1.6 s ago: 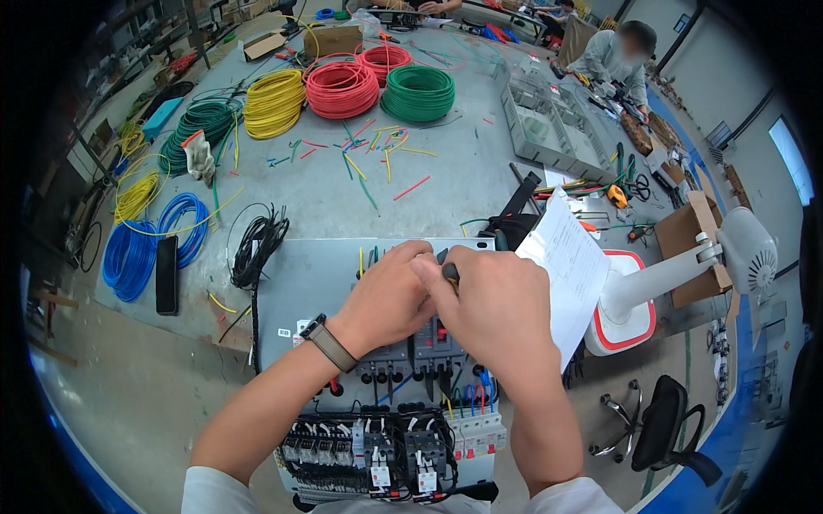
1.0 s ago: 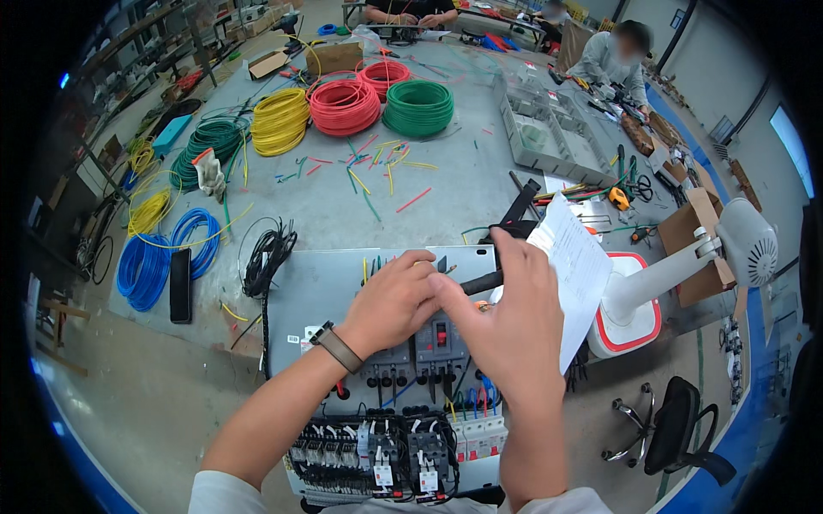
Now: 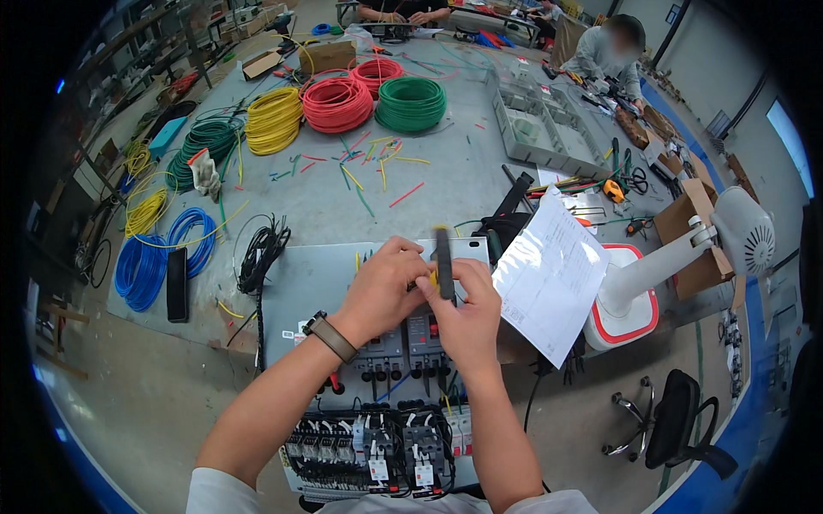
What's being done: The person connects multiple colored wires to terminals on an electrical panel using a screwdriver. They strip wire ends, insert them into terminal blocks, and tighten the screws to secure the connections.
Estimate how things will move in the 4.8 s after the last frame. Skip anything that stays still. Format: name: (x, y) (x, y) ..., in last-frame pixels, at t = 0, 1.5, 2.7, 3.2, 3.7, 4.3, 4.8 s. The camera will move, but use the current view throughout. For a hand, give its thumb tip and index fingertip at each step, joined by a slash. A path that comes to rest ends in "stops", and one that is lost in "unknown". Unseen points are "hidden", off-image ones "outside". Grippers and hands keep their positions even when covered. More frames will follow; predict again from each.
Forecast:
yellow and black T-handle hex screwdriver: (442, 270) (458, 275) (455, 271) (435, 272) (452, 262) (448, 262) (456, 257)

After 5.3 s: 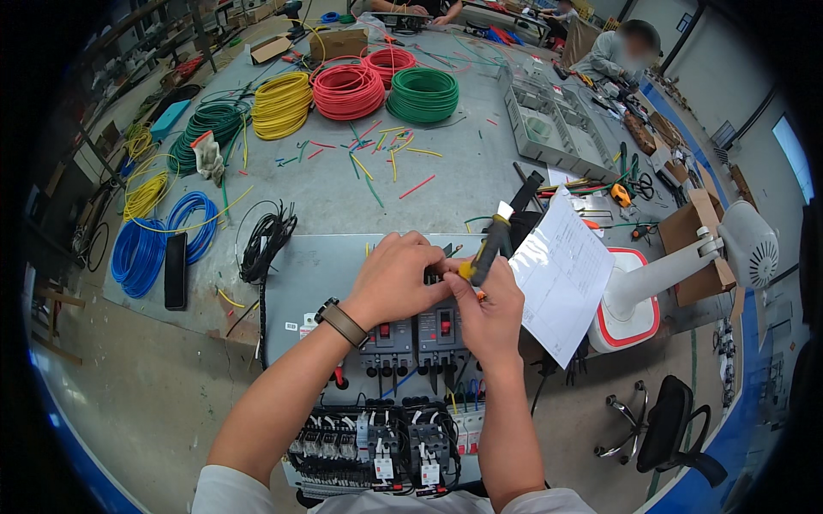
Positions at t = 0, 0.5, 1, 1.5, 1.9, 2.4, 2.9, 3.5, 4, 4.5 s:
yellow and black T-handle hex screwdriver: (485, 257) (475, 268) (451, 275) (487, 258) (622, 221) (469, 225) (440, 213) (431, 174) (434, 197) (428, 211)
short green wire lead: hidden hidden hidden (444, 265) (444, 265) (449, 257) (444, 244) (437, 226) (431, 241) (433, 247)
left hand: (443, 288)/(439, 270) (445, 287)/(439, 271) (451, 283)/(437, 269) (440, 272)/(442, 262) (402, 247)/(412, 241) (424, 221)/(412, 223) (425, 251)/(410, 241) (440, 263)/(403, 246) (433, 251)/(416, 241) (424, 253)/(415, 240)
right hand: (450, 282)/(452, 265) (445, 285)/(449, 275) (450, 281)/(455, 275) (463, 264)/(461, 248) (559, 236)/(553, 220) (456, 259)/(454, 245) (443, 227)/(455, 229) (433, 196)/(445, 206) (430, 224)/(439, 238) (429, 259)/(447, 258)

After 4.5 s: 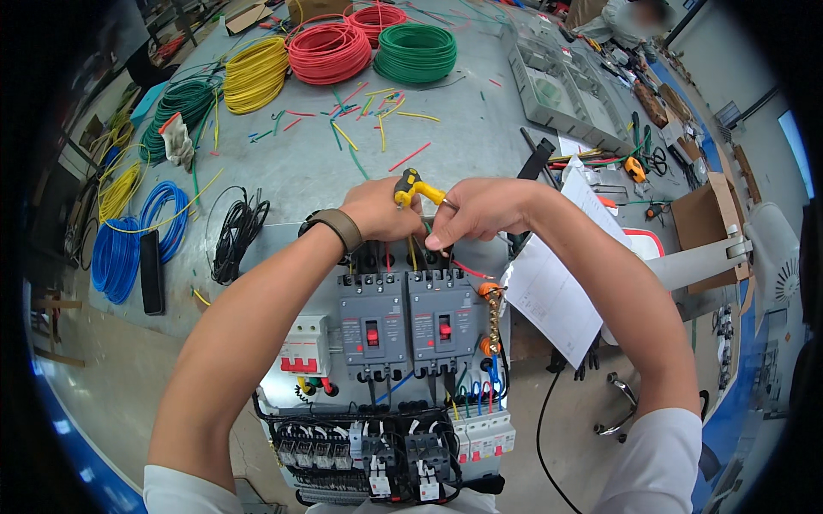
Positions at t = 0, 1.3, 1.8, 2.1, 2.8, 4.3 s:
yellow and black T-handle hex screwdriver: (422, 189) (410, 208) (406, 212) (405, 218) (432, 160) (562, 237)
short green wire lead: (428, 233) (426, 234) (428, 231) (428, 234) (444, 241) (444, 241)
left hand: (418, 235)/(408, 219) (409, 241)/(404, 225) (409, 246)/(407, 227) (409, 249)/(406, 229) (377, 193)/(396, 196) (393, 297)/(439, 195)
right hand: (424, 247)/(445, 244) (429, 266)/(444, 258) (431, 265)/(448, 260) (431, 267)/(447, 262) (445, 190)/(455, 208) (460, 279)/(443, 256)

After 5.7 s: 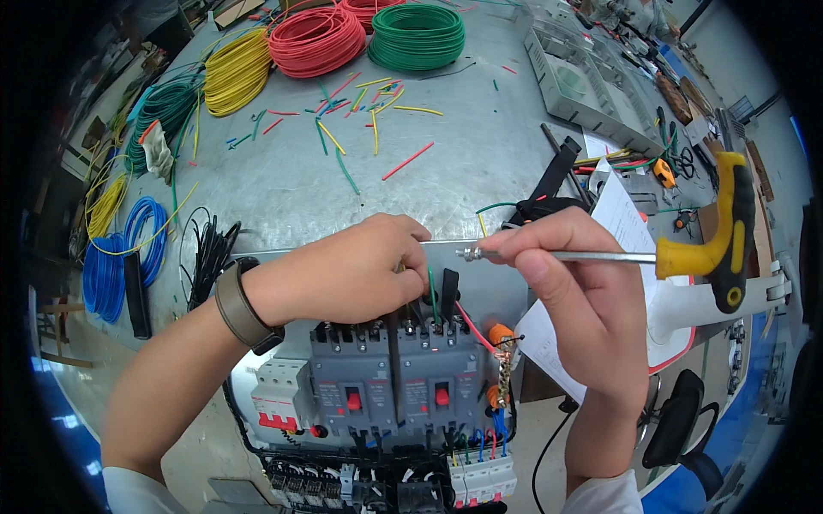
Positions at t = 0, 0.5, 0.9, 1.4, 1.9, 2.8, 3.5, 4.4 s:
yellow and black T-handle hex screwdriver: (697, 258) (644, 265) (593, 224) (570, 232) (593, 295) (606, 301) (597, 316) (601, 279)
small silver terminal screw: (471, 253) (440, 301) (438, 314) (436, 317) (434, 319) (441, 317) (435, 316) (442, 314)
left hand: (423, 290)/(414, 283) (435, 289)/(414, 296) (433, 277)/(412, 295) (434, 278)/(414, 294) (434, 277)/(414, 292) (433, 272)/(415, 288) (435, 271)/(417, 288) (440, 271)/(419, 287)
right hand: (522, 259)/(506, 253) (478, 309)/(472, 303) (473, 300)/(488, 311) (463, 303)/(482, 317) (462, 332)/(452, 314) (484, 323)/(467, 300) (463, 319)/(462, 306) (477, 308)/(471, 300)

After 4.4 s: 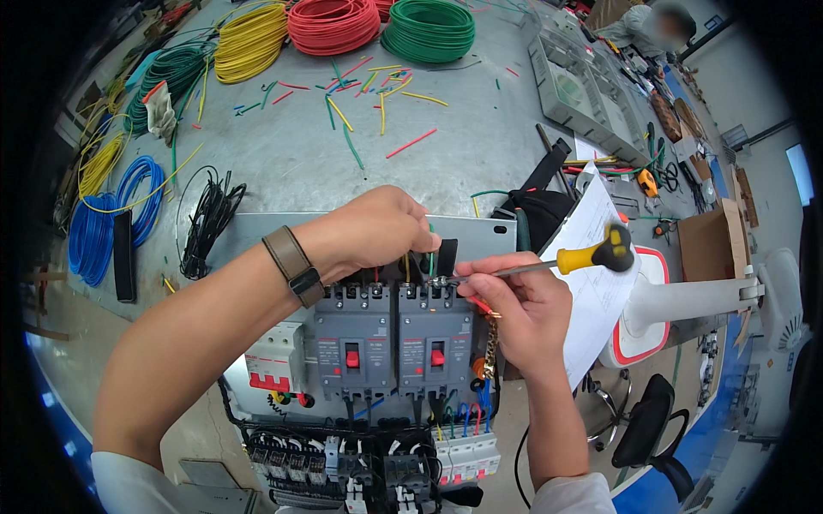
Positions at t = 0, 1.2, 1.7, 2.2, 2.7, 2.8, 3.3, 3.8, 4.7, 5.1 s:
yellow and black T-handle hex screwdriver: (586, 257) (586, 263) (590, 269) (577, 254) (582, 254) (578, 244) (578, 249) (578, 257) (573, 226) (579, 236)
right hand: (473, 277)/(467, 270) (483, 274)/(479, 255) (477, 270)/(486, 256) (472, 272)/(480, 265) (481, 272)/(479, 263) (472, 268)/(477, 260) (478, 266)/(479, 260) (479, 274)/(480, 264) (480, 267)/(487, 264) (616, 266)/(546, 199)

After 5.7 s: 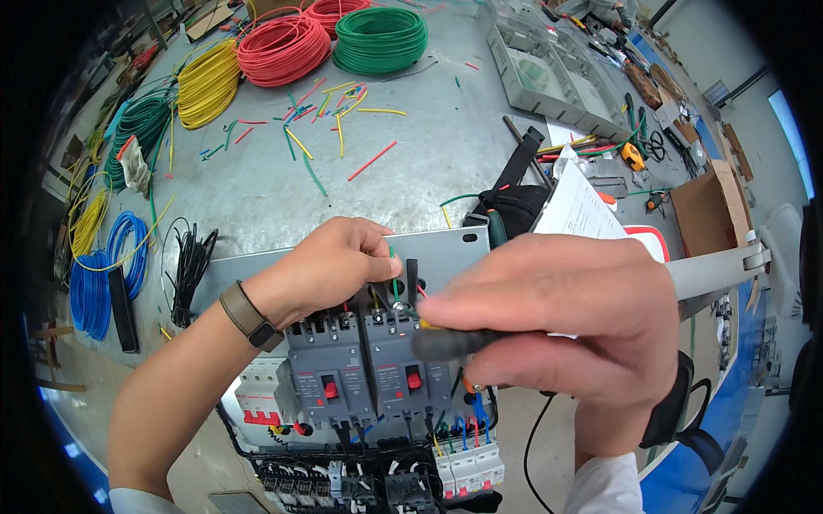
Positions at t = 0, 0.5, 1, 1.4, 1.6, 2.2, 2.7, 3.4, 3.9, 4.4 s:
yellow and black T-handle hex screwdriver: (460, 342) (394, 321) (394, 386) (450, 343) (455, 373) (455, 261) (423, 369) (409, 325) (422, 312) (434, 301)
short green wire lead: (395, 276) (392, 255) (397, 284) (399, 278) (408, 277) (405, 276) (398, 273) hidden hidden hidden
left hand: (395, 269)/(377, 283) (396, 274)/(377, 286) (397, 268)/(383, 287) (403, 259)/(383, 277) (406, 259)/(389, 271) (407, 261)/(389, 266) (403, 264)/(382, 271) (399, 266)/(400, 266) (394, 265)/(379, 273) (398, 265)/(394, 262)
right hand: (473, 379)/(446, 300) (412, 360)/(394, 305) (452, 394)/(423, 367) (452, 387)/(421, 333) (446, 407)/(412, 340) (551, 349)/(459, 344) (499, 424)/(449, 401) (419, 368)/(400, 301) (441, 456)/(440, 441) (392, 315)/(376, 257)

